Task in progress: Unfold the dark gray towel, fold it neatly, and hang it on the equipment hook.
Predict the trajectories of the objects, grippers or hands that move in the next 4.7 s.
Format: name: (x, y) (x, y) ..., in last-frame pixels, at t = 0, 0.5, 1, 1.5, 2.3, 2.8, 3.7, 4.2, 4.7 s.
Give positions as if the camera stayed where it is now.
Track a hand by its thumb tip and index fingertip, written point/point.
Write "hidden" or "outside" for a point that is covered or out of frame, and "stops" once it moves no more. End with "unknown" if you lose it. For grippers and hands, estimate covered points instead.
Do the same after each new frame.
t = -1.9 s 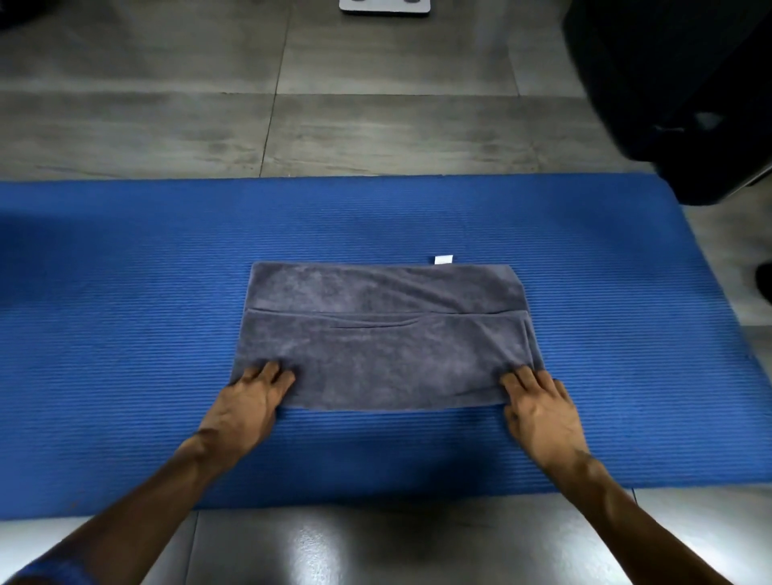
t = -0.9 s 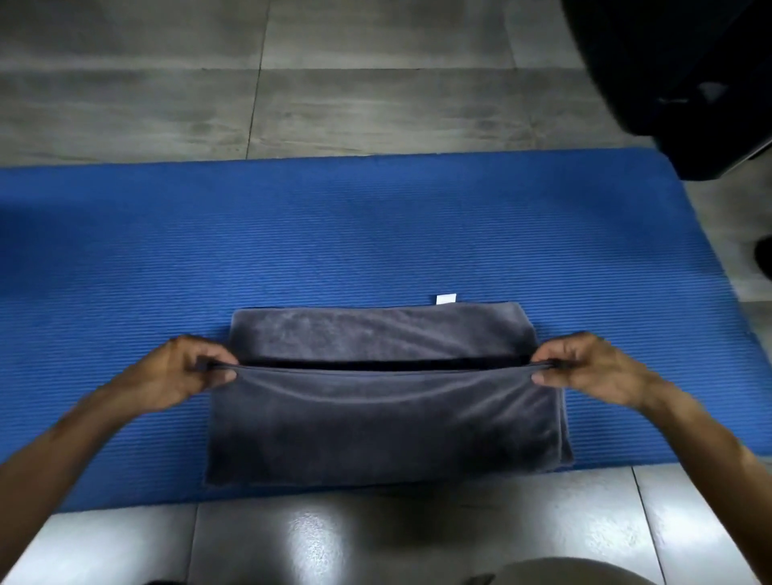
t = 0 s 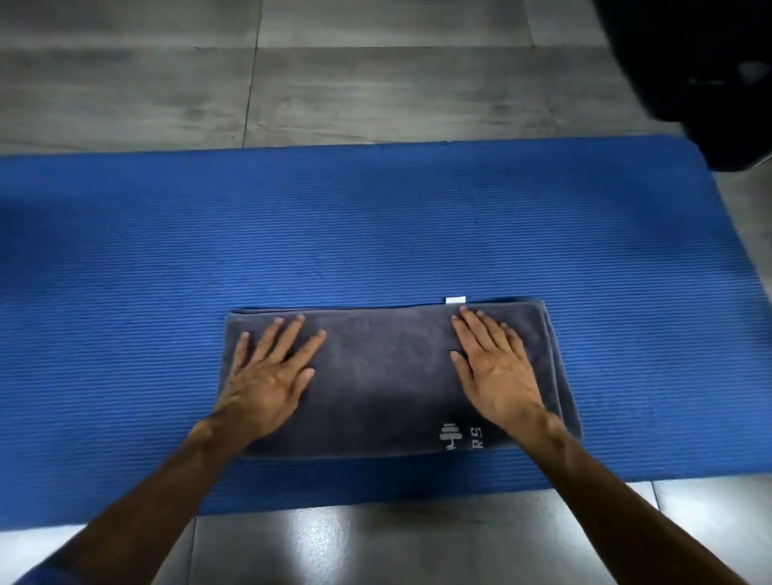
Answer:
dark gray towel: (392, 380) (391, 377) (470, 370) (473, 382) (558, 323) hidden hidden hidden hidden
left hand: (310, 371)/(317, 338) (244, 412)/(236, 399) (462, 428)/(462, 414) (378, 432)/(386, 414) (316, 351)/(344, 332) unknown
right hand: (454, 356)/(456, 325) (381, 410)/(381, 387) (445, 355)/(444, 331) (504, 385)/(516, 356) (598, 130)/(613, 101) unknown

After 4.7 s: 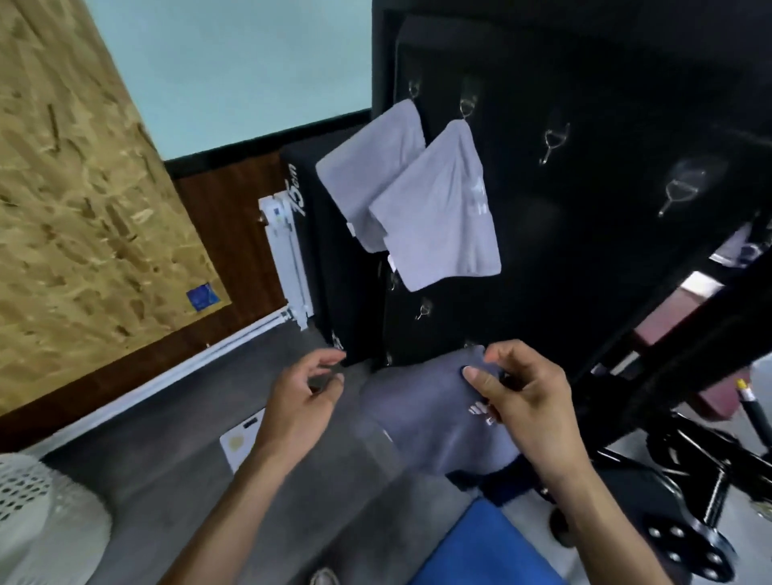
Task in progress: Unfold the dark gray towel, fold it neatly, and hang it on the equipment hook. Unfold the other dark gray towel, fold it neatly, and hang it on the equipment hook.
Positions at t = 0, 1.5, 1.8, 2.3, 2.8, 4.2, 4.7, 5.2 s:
dark gray towel: (440, 413) (490, 232) (490, 241) (507, 242) (507, 242) hidden hidden hidden
left hand: (340, 376)/(349, 357) (530, 154)/(534, 147) (518, 168)/(533, 163) (412, 281)/(426, 264) (436, 410)/(458, 399) unknown
right hand: (468, 369)/(478, 363) (554, 148)/(551, 144) (553, 178)/(558, 156) (517, 285)/(533, 261) (397, 485)/(431, 494) unknown

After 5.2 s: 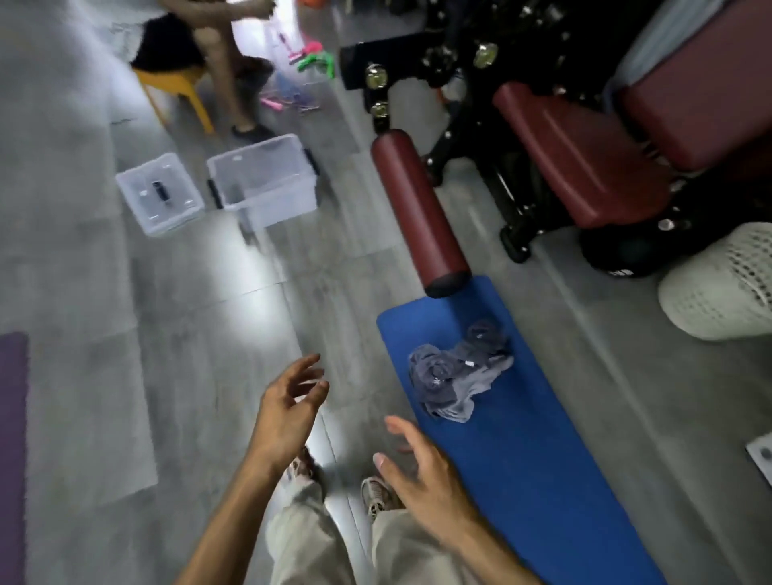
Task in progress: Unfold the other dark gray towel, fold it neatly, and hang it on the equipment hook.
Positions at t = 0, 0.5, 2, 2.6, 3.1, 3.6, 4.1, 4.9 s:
dark gray towel: (480, 346) (480, 346) (480, 346) (480, 345) (490, 333) (581, 340) (749, 332) (585, 444)
left hand: (324, 383)/(323, 354) (388, 347)/(404, 336) (482, 341)/(486, 339) (462, 339)/(466, 334) (465, 341)/(467, 336) (566, 346)/(580, 336) outside/(721, 364) outside
right hand: (377, 457)/(383, 418) (426, 401)/(432, 383) (464, 349)/(459, 344) (462, 354)/(469, 351) (474, 352)/(484, 339) (656, 328)/(661, 314) outside (527, 468)/(519, 481)

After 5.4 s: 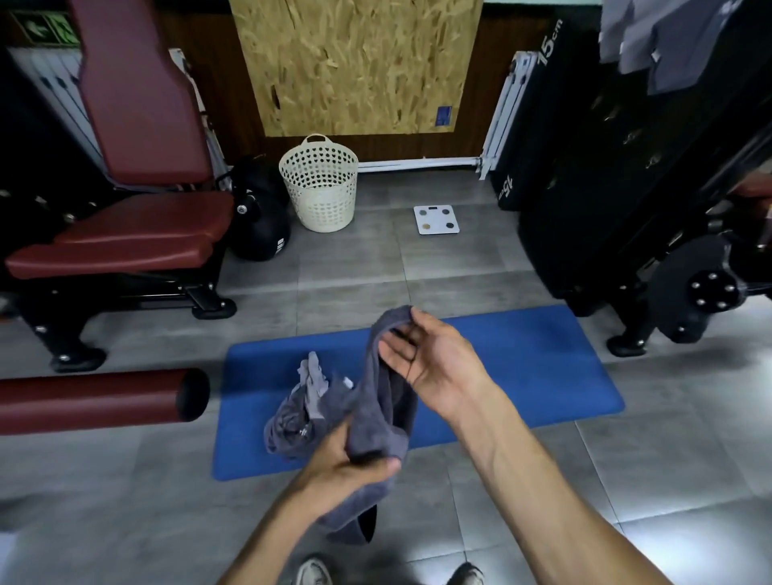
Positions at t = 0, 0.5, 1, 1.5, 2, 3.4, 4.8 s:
dark gray towel: (374, 416) (567, 392) (634, 316) (631, 235) (671, 216) (559, 219) (603, 251)
left hand: (408, 465)/(387, 422) (547, 313)/(557, 325) (624, 251)/(606, 266) (647, 278)/(625, 257) (663, 223)/(685, 222) (580, 183)/(564, 183) (556, 190)/(570, 188)
right hand: (406, 313)/(397, 317) (624, 444)/(608, 398) (653, 303)/(640, 307) (650, 210)/(639, 208) (702, 185)/(678, 186) (546, 257)/(548, 251) (625, 270)/(639, 270)

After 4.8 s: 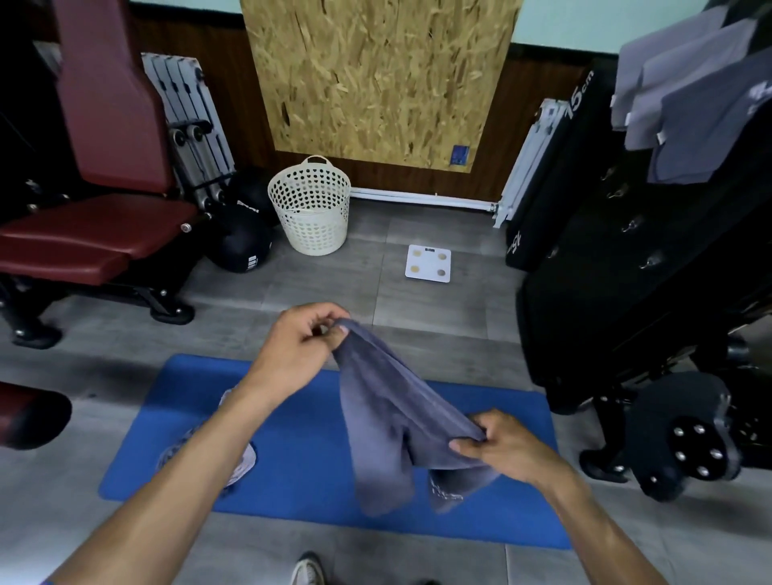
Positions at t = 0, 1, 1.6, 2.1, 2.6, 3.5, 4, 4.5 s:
dark gray towel: (398, 422) (456, 457) (395, 420) (430, 482) (386, 478) (387, 419) (392, 443) (391, 449)
left hand: (341, 325)/(352, 330) (399, 425)/(376, 421) (300, 411)/(292, 395) (299, 441)/(296, 443) (283, 421)/(283, 415) (306, 451)/(319, 444) unknown
right hand: (450, 446)/(470, 451) (467, 407)/(509, 403) (528, 419)/(550, 416) (510, 480)/(548, 496) (506, 437)/(515, 448) (462, 455)/(461, 458) (461, 495)/(459, 494) (466, 481)/(465, 478)

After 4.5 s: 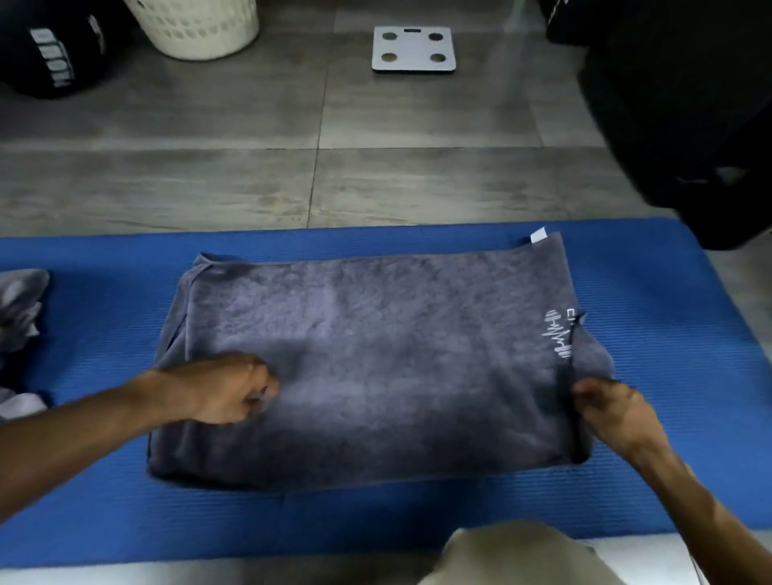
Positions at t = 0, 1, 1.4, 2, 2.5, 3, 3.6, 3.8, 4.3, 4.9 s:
dark gray towel: (380, 362) (388, 348) (390, 348) (390, 355) (387, 359) (396, 378) (393, 352) (361, 359) (327, 383) (340, 386)
left hand: (260, 404)/(268, 397) (431, 436)/(477, 389) (434, 438)/(477, 393) (431, 437)/(475, 391) (409, 514)/(444, 463) (424, 497)/(444, 470) (173, 439)/(154, 437) (177, 441)/(166, 445) (194, 449)/(173, 438) (149, 481)/(142, 466)
right hand: (577, 403)/(571, 398) (659, 415)/(679, 413) (583, 299)/(583, 291) (595, 326)/(598, 300) (649, 438)/(652, 422) (697, 460)/(695, 443) (327, 366)/(312, 360) (244, 338)/(229, 324) (208, 289)/(210, 273) (192, 304)/(195, 302)

